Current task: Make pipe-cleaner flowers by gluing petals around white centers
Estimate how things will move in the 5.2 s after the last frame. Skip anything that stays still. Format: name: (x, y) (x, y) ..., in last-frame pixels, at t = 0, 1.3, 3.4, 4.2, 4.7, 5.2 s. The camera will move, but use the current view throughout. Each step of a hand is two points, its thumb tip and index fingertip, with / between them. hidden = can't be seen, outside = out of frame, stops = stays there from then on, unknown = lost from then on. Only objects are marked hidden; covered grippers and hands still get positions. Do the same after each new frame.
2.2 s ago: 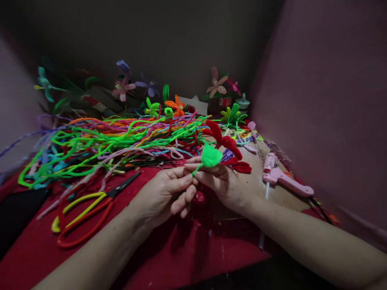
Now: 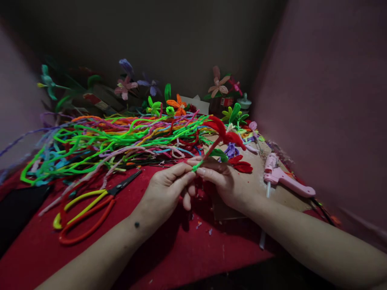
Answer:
red pipe-cleaner flower with green leaf: (213, 146) (206, 150) (193, 153) (184, 159) (194, 156) (190, 156)
left hand: (198, 175)/(201, 181) (199, 173)/(192, 167) (196, 174)/(195, 176) (193, 177)/(191, 181) (199, 179)/(192, 173) (194, 181)/(191, 184)
right hand: (197, 170)/(186, 170) (192, 177)/(188, 182) (190, 190)/(198, 203) (187, 195)/(193, 207) (190, 190)/(189, 203) (189, 193)/(192, 205)

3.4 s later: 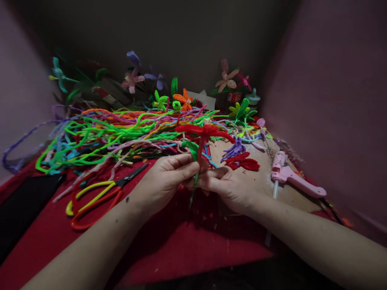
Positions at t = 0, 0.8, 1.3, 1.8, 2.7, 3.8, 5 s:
red pipe-cleaner flower with green leaf: (200, 147) (191, 152) (201, 150) (197, 150) (188, 145) (202, 145) (191, 153)
left hand: (203, 168)/(201, 170) (200, 171)/(198, 175) (206, 174)/(198, 167) (202, 174)/(198, 178) (204, 172)/(198, 167) (207, 177)/(205, 158) (196, 173)/(189, 177)
right hand: (197, 184)/(205, 197) (194, 189)/(199, 201) (196, 184)/(196, 197) (196, 186)/(198, 199) (198, 181)/(195, 190) (197, 182)/(199, 187) (197, 179)/(193, 190)

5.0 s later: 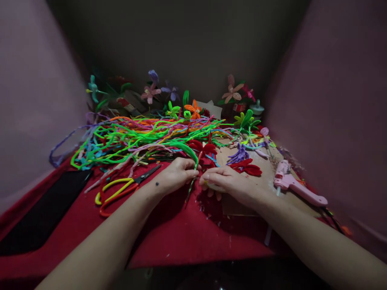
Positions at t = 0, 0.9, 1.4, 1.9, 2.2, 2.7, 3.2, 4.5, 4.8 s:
red and yellow handled scissors: (126, 188) (135, 182) (143, 196) (156, 219) (169, 240) (182, 225) (164, 237) (145, 187) (145, 187)
yellow tape roll: (209, 186) (218, 186) (217, 186) (218, 187) (218, 188) (218, 187) (218, 185) (219, 187) hidden
left hand: (203, 174)/(198, 177) (130, 192)/(134, 192) unknown
right hand: (204, 179)/(201, 188) (205, 178)/(202, 187) (206, 178)/(202, 187) (206, 179)/(202, 187) (206, 180)/(201, 188) (206, 181)/(203, 187) (207, 176)/(202, 185) (210, 183)/(202, 185) (209, 187)/(203, 191)

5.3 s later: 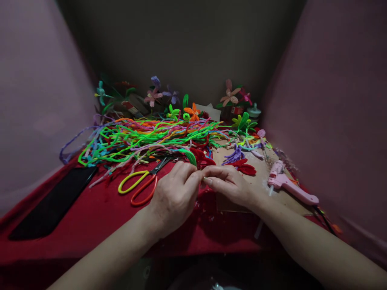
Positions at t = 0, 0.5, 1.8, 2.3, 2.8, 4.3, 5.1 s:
red pipe-cleaner flower with green leaf: (197, 159) (197, 159) (196, 162) (199, 152) (200, 164) (195, 146) (206, 142)
left hand: (199, 184)/(204, 179) (200, 187)/(203, 184) (196, 176)/(188, 182) (206, 170)/(197, 177) (201, 180)/(196, 183) (200, 168)/(194, 175) (204, 163)/(203, 156)
right hand: (204, 180)/(198, 184) (205, 184)/(201, 192) (217, 197)/(214, 192) (202, 181)/(200, 181) (207, 189)/(197, 187) (194, 178)/(192, 179) (203, 174)/(201, 177)

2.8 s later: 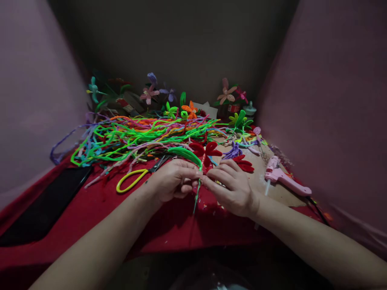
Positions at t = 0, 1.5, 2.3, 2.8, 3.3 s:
red pipe-cleaner flower with green leaf: (202, 160) (197, 142) (206, 138) (206, 145) (240, 112)
left hand: (203, 175)/(198, 178) (202, 164)/(196, 171) (205, 158)/(204, 151) (208, 166)/(204, 155) (202, 159)/(201, 158)
right hand: (209, 184)/(199, 182) (196, 173)/(194, 175) (205, 169)/(203, 172) (204, 174)/(205, 180) (232, 138)/(231, 145)

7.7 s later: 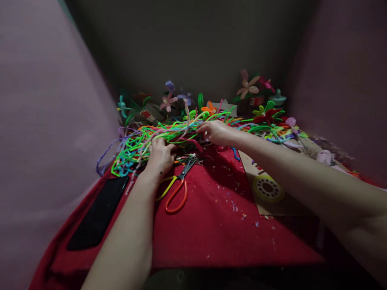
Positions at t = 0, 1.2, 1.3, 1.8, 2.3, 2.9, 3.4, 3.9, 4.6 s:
red and yellow handled scissors: (178, 184) (178, 184) (178, 184) (178, 184) (178, 184) (178, 184) (181, 185) (173, 190) (195, 172)
white flower center on wire stem: hidden hidden hidden hidden (238, 140) (228, 155) (230, 152) (230, 152) (227, 160)
pile of colorful pipe cleaners: (169, 136) (168, 138) (168, 137) (165, 144) (173, 140) stops
left hand: (175, 152)/(176, 150) (165, 151)/(166, 153) (159, 155)/(161, 157) (186, 153)/(189, 155) (224, 156)/(221, 158) (223, 158)/(224, 160) (174, 189)/(173, 188) (176, 193)/(179, 182) (182, 178)/(189, 164)
right hand: (207, 137)/(196, 135) (209, 135)/(198, 133) (209, 136)/(198, 135) (219, 143)/(212, 135) (236, 142)/(229, 141) (227, 166)/(230, 169) (231, 159)/(225, 161) (232, 162)/(225, 163) (231, 172)/(232, 176)

